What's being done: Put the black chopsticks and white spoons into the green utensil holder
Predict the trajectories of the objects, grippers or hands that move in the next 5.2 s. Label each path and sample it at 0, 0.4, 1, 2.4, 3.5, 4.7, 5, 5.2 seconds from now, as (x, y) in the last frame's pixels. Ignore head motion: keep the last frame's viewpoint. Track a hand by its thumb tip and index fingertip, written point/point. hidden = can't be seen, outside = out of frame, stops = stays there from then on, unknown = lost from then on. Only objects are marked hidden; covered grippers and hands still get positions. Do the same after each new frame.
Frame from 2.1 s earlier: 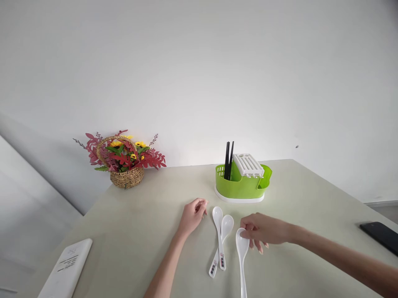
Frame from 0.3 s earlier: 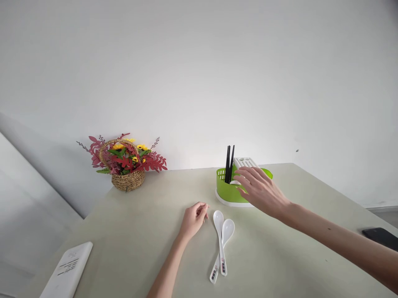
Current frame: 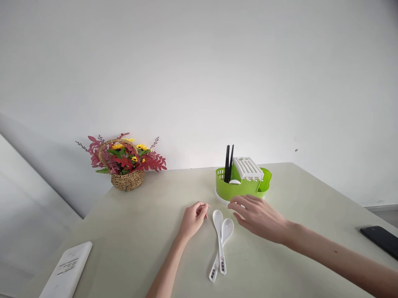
white spoon: (221, 247) (222, 245) (227, 205) hidden (264, 170) stops
white spoon: (220, 238) (220, 238) (192, 220) (199, 217) (215, 206) (219, 172) (217, 174) (256, 167)
left hand: (209, 206)/(211, 211) (220, 216)/(217, 218) (195, 195)/(199, 202) (204, 199)/(202, 196) (212, 209)/(213, 223) (202, 200)/(207, 202) stops
right hand: (237, 212)/(230, 211) (231, 223)/(229, 224) (239, 186)/(238, 190) (220, 189)/(217, 188) (211, 201)/(214, 199) (214, 177)/(214, 174) (212, 172)/(217, 177) (225, 160)/(225, 163)

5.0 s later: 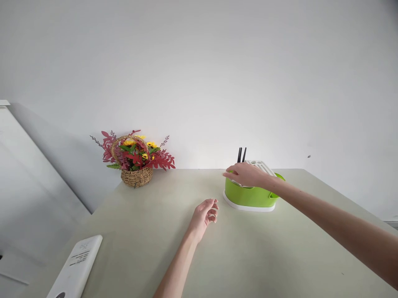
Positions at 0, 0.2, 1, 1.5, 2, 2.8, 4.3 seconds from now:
green utensil holder: (251, 191) (251, 191) (261, 185) (284, 182) (290, 180) stops
white spoon: (226, 175) (267, 169) stops
right hand: (225, 172)/(229, 178) (239, 161)/(238, 164) (263, 170)/(262, 160) (288, 166)/(288, 158) (258, 204)/(253, 183) (241, 211)/(240, 199) (243, 212)/(240, 201)

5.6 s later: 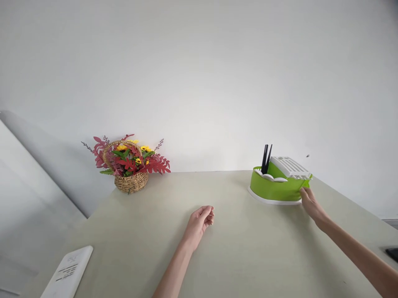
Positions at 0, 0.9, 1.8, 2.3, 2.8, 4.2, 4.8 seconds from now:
green utensil holder: hidden (231, 205) (239, 210) stops
bunch of black chopsticks: (266, 161) (266, 161) (225, 176) (182, 179) hidden outside outside
left hand: (212, 208)/(214, 211) (190, 202)/(193, 202) (228, 161)/(224, 165) (154, 149)/(151, 147) unknown

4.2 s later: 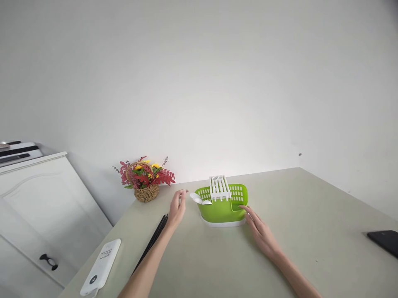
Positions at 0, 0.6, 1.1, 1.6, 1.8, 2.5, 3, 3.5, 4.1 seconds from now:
white spoon: (206, 202) (206, 202) (206, 202) (206, 202) (209, 205) (204, 196) (200, 176) (192, 163) (181, 224)
white spoon: (198, 200) hidden hidden (203, 203) (204, 204) (201, 203) (200, 188) (192, 172) (177, 233)
white spoon: (194, 196) hidden hidden (201, 203) (201, 203) (199, 203) (197, 189) (186, 174) (168, 239)
left hand: (183, 194)/(187, 192) (205, 187)/(211, 190) (210, 187)/(214, 191) (217, 210)/(213, 202) (216, 207)/(211, 204) (211, 197)/(207, 196) (204, 168)/(197, 177) (194, 150)/(186, 162) (189, 212)/(178, 220)

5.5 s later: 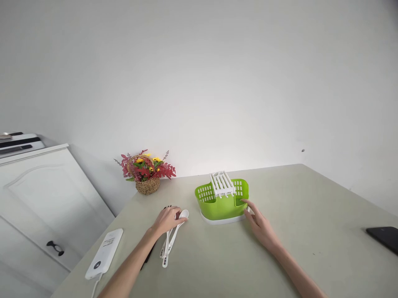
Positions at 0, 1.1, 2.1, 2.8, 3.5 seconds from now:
green utensil holder: (222, 199) (223, 201) (179, 189) (175, 190) (173, 189)
white spoon: (165, 241) (160, 230) stops
left hand: (186, 218)/(179, 220) (228, 189)/(222, 176) (172, 181)/(172, 173) (168, 183)/(168, 175) (217, 230)/(217, 240)
right hand: (245, 211)/(241, 202) (245, 212)/(242, 203) (244, 213)/(250, 205) (245, 213)/(249, 207) (246, 216)/(246, 213)

